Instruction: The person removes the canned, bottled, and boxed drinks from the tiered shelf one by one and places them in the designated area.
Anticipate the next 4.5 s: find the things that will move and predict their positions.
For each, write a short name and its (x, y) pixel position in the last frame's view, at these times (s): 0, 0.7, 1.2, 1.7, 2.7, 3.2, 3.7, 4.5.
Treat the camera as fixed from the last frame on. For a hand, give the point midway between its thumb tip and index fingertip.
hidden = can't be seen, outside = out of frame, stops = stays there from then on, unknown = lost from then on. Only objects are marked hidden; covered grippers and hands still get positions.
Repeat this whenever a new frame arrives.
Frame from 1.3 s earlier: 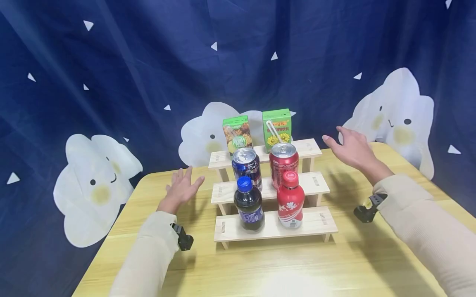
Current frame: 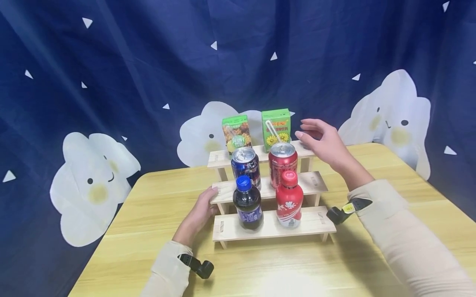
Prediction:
green sunflower drink carton: (277, 130) (276, 129) (277, 129) (279, 129) (295, 129) (303, 129) (311, 129) (329, 126)
right hand: (299, 127) (286, 126) (283, 128) (285, 129) (301, 128) (309, 127) (317, 127) (335, 124)

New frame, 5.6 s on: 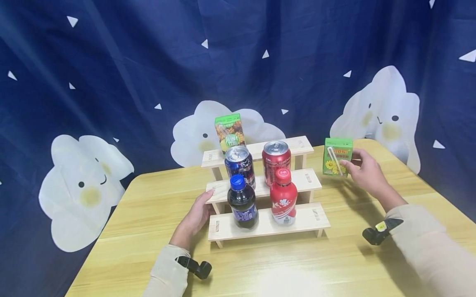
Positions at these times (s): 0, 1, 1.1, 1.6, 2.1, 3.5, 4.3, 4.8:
green sunflower drink carton: (338, 157) (337, 172) (338, 172) (338, 174) (334, 179) stops
right hand: (345, 155) (345, 172) (345, 172) (346, 174) (354, 153) (266, 119) (243, 115) (236, 119)

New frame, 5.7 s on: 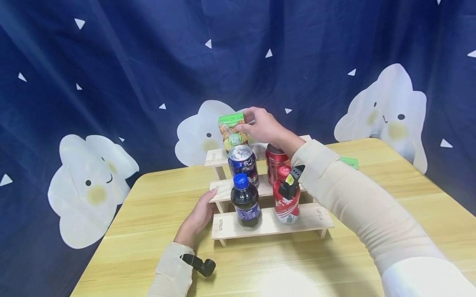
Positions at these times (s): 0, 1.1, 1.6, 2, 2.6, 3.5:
green and brown juice carton: (234, 133) (245, 133) (254, 133) (265, 132) (286, 128) (307, 126)
right hand: (238, 121) (251, 120) (262, 120) (273, 118) (294, 115) (316, 111)

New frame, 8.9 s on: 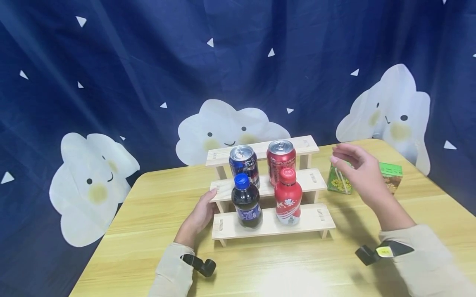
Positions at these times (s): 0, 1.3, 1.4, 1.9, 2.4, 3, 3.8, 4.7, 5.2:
red soda can: (281, 161) (281, 160) (281, 160) (281, 161) (282, 161) (292, 161) (310, 164) (339, 164) (347, 166)
right hand: (333, 153) (286, 155) (285, 154) (283, 153) (284, 153) (294, 154) (313, 153) (347, 152) (356, 155)

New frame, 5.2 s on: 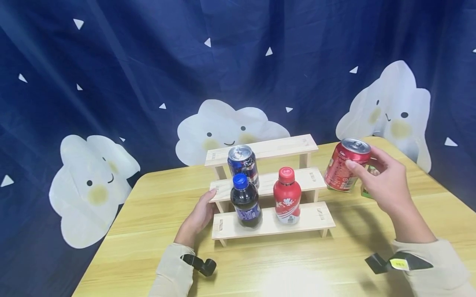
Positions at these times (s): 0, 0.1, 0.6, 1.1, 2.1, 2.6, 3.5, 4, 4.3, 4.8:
red soda can: (347, 165) (346, 166) (344, 173) (342, 180) (340, 186) stops
right hand: (355, 153) (354, 154) (351, 163) (350, 171) (347, 177) (347, 177) (346, 178) (346, 178) (348, 174) (349, 164)

